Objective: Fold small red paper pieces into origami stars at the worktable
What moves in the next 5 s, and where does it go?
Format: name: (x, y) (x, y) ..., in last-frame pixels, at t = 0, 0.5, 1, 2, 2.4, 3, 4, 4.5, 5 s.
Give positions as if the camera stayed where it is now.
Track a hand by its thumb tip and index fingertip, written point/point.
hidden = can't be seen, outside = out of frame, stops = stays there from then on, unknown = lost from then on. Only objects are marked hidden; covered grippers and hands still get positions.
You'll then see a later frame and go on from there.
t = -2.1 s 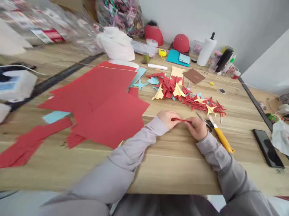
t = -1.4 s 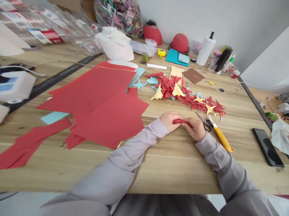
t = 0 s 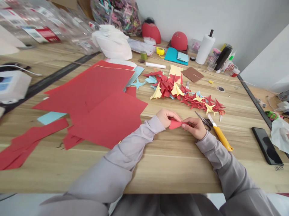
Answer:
small folded red paper piece: (175, 124) (175, 122) (176, 122) (176, 121) (177, 119) stops
left hand: (181, 126)/(181, 123) (182, 123)/(183, 118) (180, 122)/(183, 118) (178, 121)/(183, 117) (177, 118)/(182, 116) (184, 120)/(182, 117) (183, 116)/(182, 117) (184, 121)/(182, 118) (183, 121)/(181, 118)

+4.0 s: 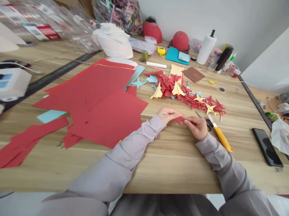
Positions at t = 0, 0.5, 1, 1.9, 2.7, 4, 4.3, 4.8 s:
small folded red paper piece: (179, 119) (179, 119) (179, 118) (184, 110) (181, 115) (181, 121) stops
left hand: (183, 116)/(183, 117) (184, 121)/(183, 118) (184, 122)/(182, 118) (166, 99)/(163, 98) (182, 114)/(183, 113) (182, 122)/(182, 122) (181, 121)/(181, 122) (183, 121)/(183, 120)
right hand: (185, 122)/(182, 123) (184, 123)/(181, 123) (183, 124)/(180, 122) (191, 115)/(188, 117) (188, 116)/(188, 118) (185, 123)/(180, 124) (184, 123)/(181, 122) (185, 121)/(181, 121)

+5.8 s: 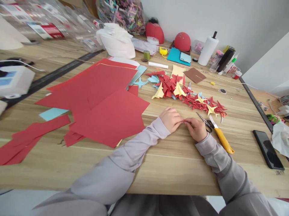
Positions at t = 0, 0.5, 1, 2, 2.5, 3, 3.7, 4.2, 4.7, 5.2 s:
small folded red paper piece: (184, 121) (184, 121) (183, 120) (183, 117) (183, 117) (181, 118) (182, 119) (183, 115) (187, 118) (187, 116)
left hand: (184, 122)/(183, 122) (182, 121)/(182, 121) (184, 120)/(184, 121) (183, 118)/(183, 118) (183, 119)/(184, 116) (185, 122)/(185, 119) (184, 116)/(186, 116) (182, 114)/(182, 107) (185, 119)/(187, 111) (186, 121)/(187, 119)
right hand: (186, 122)/(183, 121) (186, 122)/(183, 121) (186, 121)/(185, 120) (192, 116)/(189, 117) (191, 116)/(190, 118) (187, 121)/(186, 123) (192, 117)/(192, 119) (198, 112)/(198, 107) (191, 116)/(188, 115) (187, 119)/(188, 116)

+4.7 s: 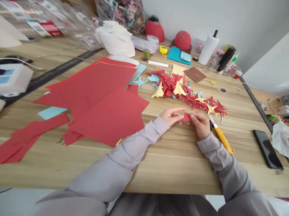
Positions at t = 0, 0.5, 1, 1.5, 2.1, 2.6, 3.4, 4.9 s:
left hand: (185, 118)/(187, 110) (186, 120)/(187, 119) (185, 119)/(186, 119) (185, 119)/(185, 119) (187, 120)/(184, 119) (187, 115)/(181, 114) (185, 121)/(185, 120) (186, 122)/(180, 115)
right hand: (191, 116)/(188, 114) (187, 119)/(188, 116) (186, 120)/(188, 118) (186, 120)/(187, 118) (186, 120)/(189, 120) (187, 120)/(189, 119) (186, 120)/(188, 120) (186, 122)/(187, 119)

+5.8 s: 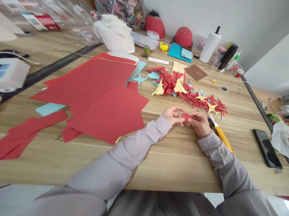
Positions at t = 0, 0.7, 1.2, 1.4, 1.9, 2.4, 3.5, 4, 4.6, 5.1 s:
small folded red paper piece: (186, 117) (184, 117) (185, 115) (186, 116) (183, 108) (182, 111) (187, 119) (184, 115) (182, 114) (181, 114)
left hand: (189, 121)/(183, 111) (189, 119)/(183, 112) (186, 120)/(186, 114) (184, 119)/(185, 119) (183, 114)/(179, 112) (190, 120)/(180, 117) (188, 116)/(188, 115) (187, 115)/(183, 111) (186, 118)/(182, 111) (186, 118)/(182, 111)
right hand: (188, 120)/(188, 115) (189, 119)/(187, 115) (190, 117)/(188, 113) (188, 118)/(186, 114) (186, 120)/(186, 118) (188, 117)/(189, 117) (190, 115)/(190, 116) (185, 121)/(186, 117) (184, 122)/(185, 118) (183, 122)/(183, 120)

